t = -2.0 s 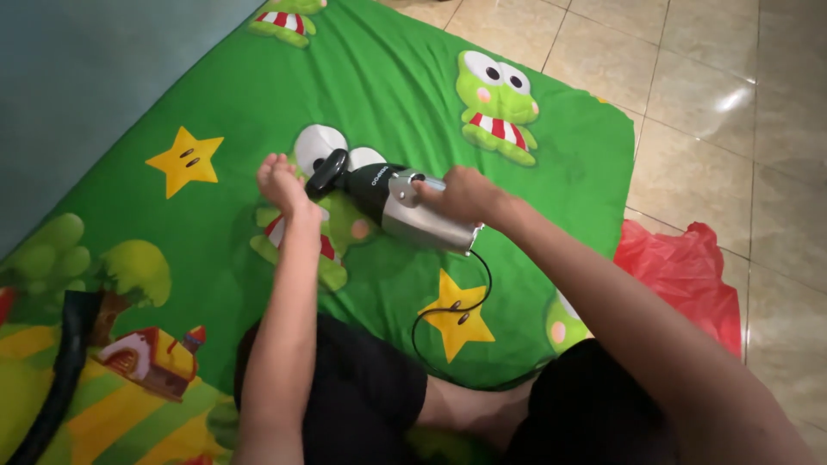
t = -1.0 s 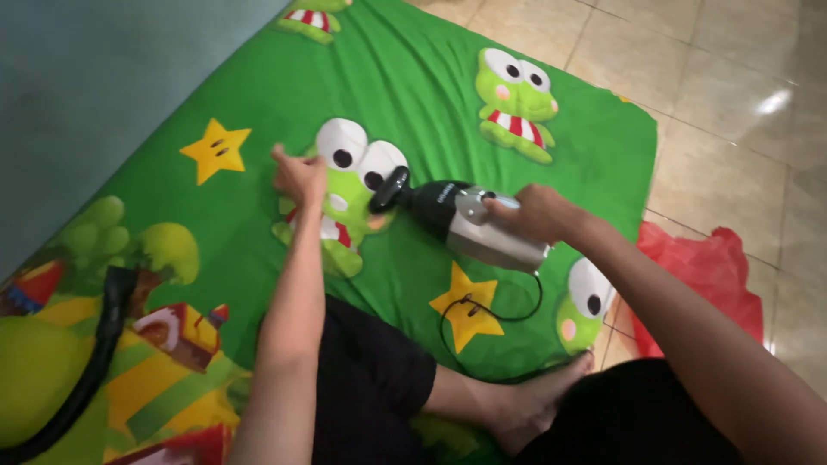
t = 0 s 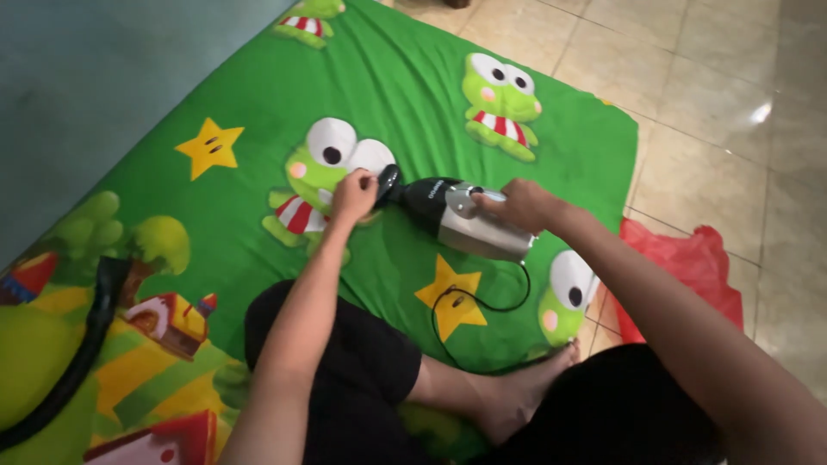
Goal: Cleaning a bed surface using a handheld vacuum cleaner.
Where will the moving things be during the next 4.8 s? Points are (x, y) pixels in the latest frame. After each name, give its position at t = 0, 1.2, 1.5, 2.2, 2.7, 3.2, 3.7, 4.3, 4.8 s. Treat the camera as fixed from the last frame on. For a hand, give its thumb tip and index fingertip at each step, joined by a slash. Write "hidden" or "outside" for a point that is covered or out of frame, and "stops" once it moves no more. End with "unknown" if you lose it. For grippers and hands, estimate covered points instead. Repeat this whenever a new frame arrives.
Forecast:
black and silver handheld vacuum cleaner: (454, 214) (537, 240) (563, 251) (584, 268) (615, 271) (648, 286) (680, 304) (742, 330) (550, 195)
left hand: (373, 177)/(372, 175) (384, 181)/(388, 177) (386, 181)/(390, 177) (390, 183)/(393, 179) (396, 182)/(398, 178) (402, 183)/(403, 180) (403, 183)/(404, 180) (404, 186)/(403, 182) (403, 203)/(407, 213)
right hand: (477, 199)/(513, 217) (571, 235)/(612, 259) (599, 243)/(641, 276) (625, 267)/(654, 304) (653, 257)/(701, 302) (689, 273)/(726, 308) (725, 293)/(764, 325) (783, 323)/outside (614, 177)/(636, 205)

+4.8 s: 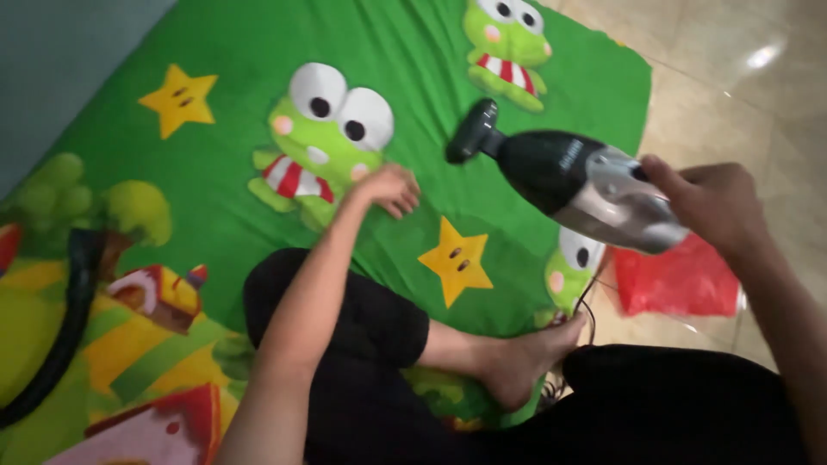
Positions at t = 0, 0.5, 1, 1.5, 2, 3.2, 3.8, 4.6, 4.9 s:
black and silver handheld vacuum cleaner: (579, 183) (357, 156) (329, 154) (339, 163) (373, 184) (471, 231) (512, 247) (546, 264) (548, 262)
left hand: (416, 179)/(419, 189) (339, 170)/(372, 148) (316, 179)/(342, 155) (280, 150)/(270, 141) (286, 132)/(292, 125) (319, 137)/(325, 129) (328, 142)/(335, 134) (367, 144)/(375, 135) (383, 139)/(391, 130)
right hand: (654, 170)/(671, 201) (387, 143)/(423, 170) (330, 122)/(384, 129) (342, 135)/(379, 145) (382, 160)/(426, 179) (494, 218)/(533, 238) (537, 245)/(577, 267) (576, 263)/(610, 283) (576, 254)/(625, 285)

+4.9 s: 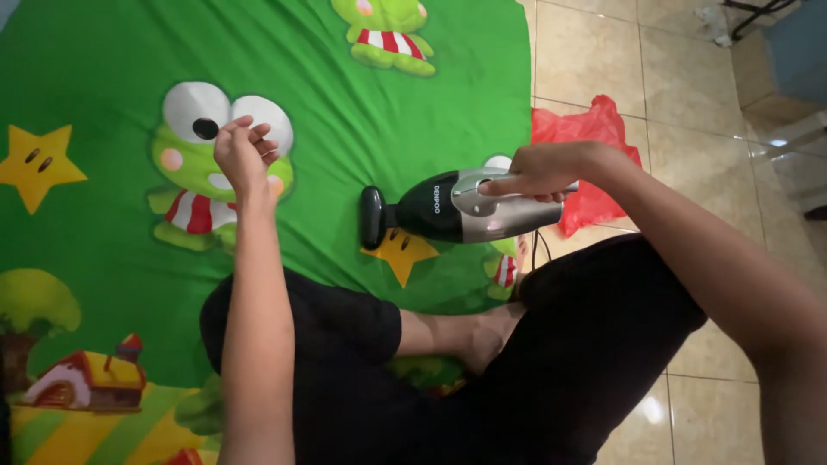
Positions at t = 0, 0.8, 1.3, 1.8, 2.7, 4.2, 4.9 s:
black and silver handheld vacuum cleaner: (463, 207) (464, 211) (484, 218) (510, 220) (581, 230) (263, 179) (252, 214)
left hand: (243, 133)/(248, 119) (221, 146)/(225, 132) (222, 143)/(224, 127) (206, 134)/(206, 122) (194, 132)/(198, 121) (250, 208)/(285, 171) (191, 224)/(137, 231)
right hand: (484, 191)/(539, 203) (487, 192)/(536, 203) (512, 211)/(568, 225) (540, 209)/(594, 229) (618, 232)/(675, 248) (311, 165)/(347, 170) (266, 199)/(319, 191)

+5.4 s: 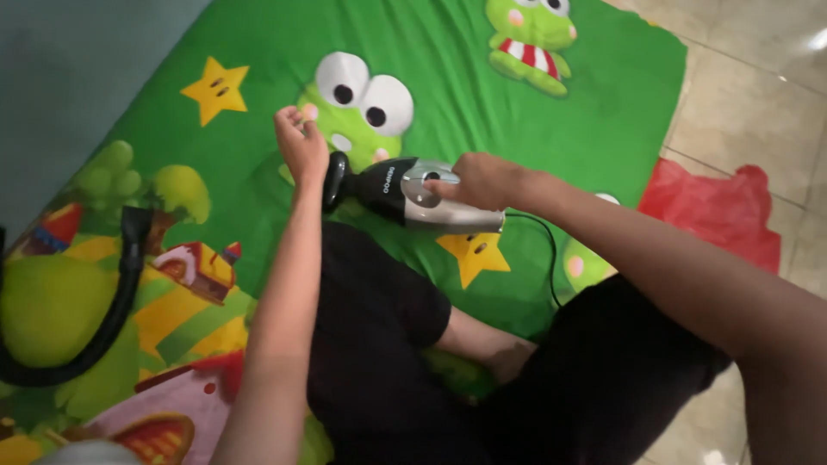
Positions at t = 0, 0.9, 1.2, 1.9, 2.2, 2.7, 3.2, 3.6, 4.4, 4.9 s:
black and silver handheld vacuum cleaner: (411, 192) (507, 230) (528, 235) (588, 257) (618, 263) (658, 280) (701, 303) (745, 314) (538, 143) (382, 101)
left hand: (306, 121)/(295, 108) (329, 130)/(315, 109) (340, 124)/(325, 104) (382, 123)/(369, 103) (389, 118)/(380, 98) (403, 117)/(400, 94) (416, 115)/(413, 93) (418, 119)/(416, 94) (500, 170)/(523, 189) (367, 127)/(404, 104)
right hand: (430, 186)/(471, 196) (533, 235)/(576, 246) (556, 243)/(591, 256) (616, 237)/(676, 280) (644, 252)/(716, 294) (690, 275)/(765, 314) (743, 307)/(810, 347) (801, 321)/outside (596, 148)/(614, 164) (411, 95)/(439, 107)

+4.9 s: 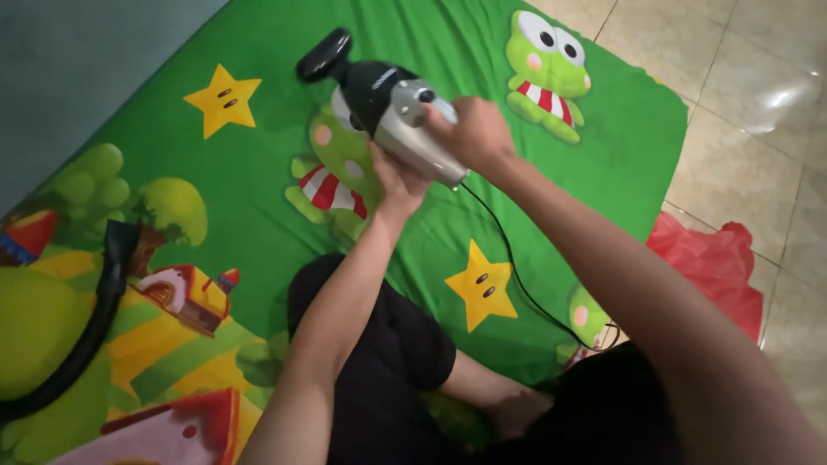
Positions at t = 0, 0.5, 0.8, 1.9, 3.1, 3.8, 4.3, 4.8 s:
black and silver handheld vacuum cleaner: (392, 114) (398, 122) (412, 133) (500, 177) (607, 254) (659, 282) (689, 301) (729, 326)
left hand: (373, 139)/(411, 119) (372, 149)/(411, 139) (373, 144)/(389, 140) (368, 138)/(359, 127) (393, 140)/(388, 130) (408, 145)/(407, 134) (412, 140)/(413, 130) (416, 139)/(417, 127)
right hand: (424, 112)/(450, 126) (416, 101)/(451, 117) (437, 113)/(472, 134) (518, 169)/(551, 186) (651, 286)/(686, 295) (729, 330)/(724, 322) (765, 349)/(753, 343) (800, 379)/(815, 374)

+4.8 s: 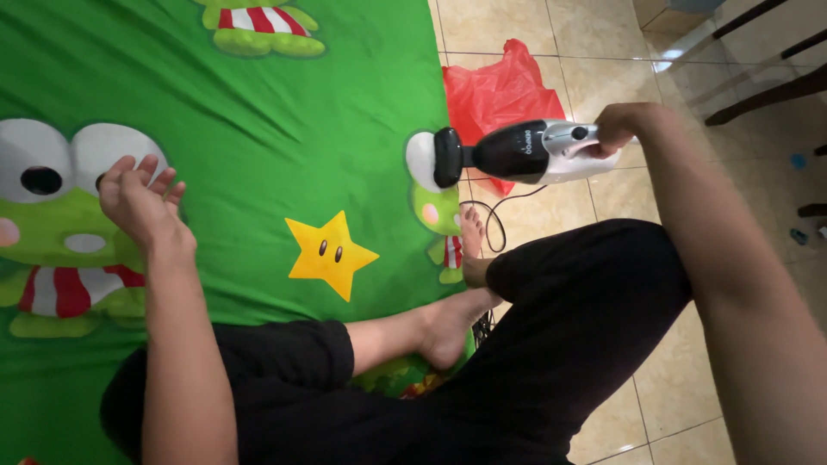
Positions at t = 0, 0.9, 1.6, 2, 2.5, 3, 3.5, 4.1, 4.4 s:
black and silver handheld vacuum cleaner: (543, 151) (358, 104) outside (43, 152) (143, 141) (209, 142) (275, 143) (334, 135) (351, 135)
left hand: (138, 176)/(129, 160) (312, 167)/(346, 159) (34, 196)/(79, 153) (68, 193)/(126, 155) (158, 174)/(223, 149) (139, 174)/(202, 166) (166, 175)/(176, 168) (156, 177)/(166, 168) (159, 174)/(163, 164)
right hand: (600, 162)/(606, 151) (429, 122)/(429, 107) outside/(62, 126) outside/(99, 120) (125, 111)/(216, 115) (215, 113)/(281, 114) (279, 115)/(340, 118) (352, 109)/(405, 125) (371, 109)/(428, 124)

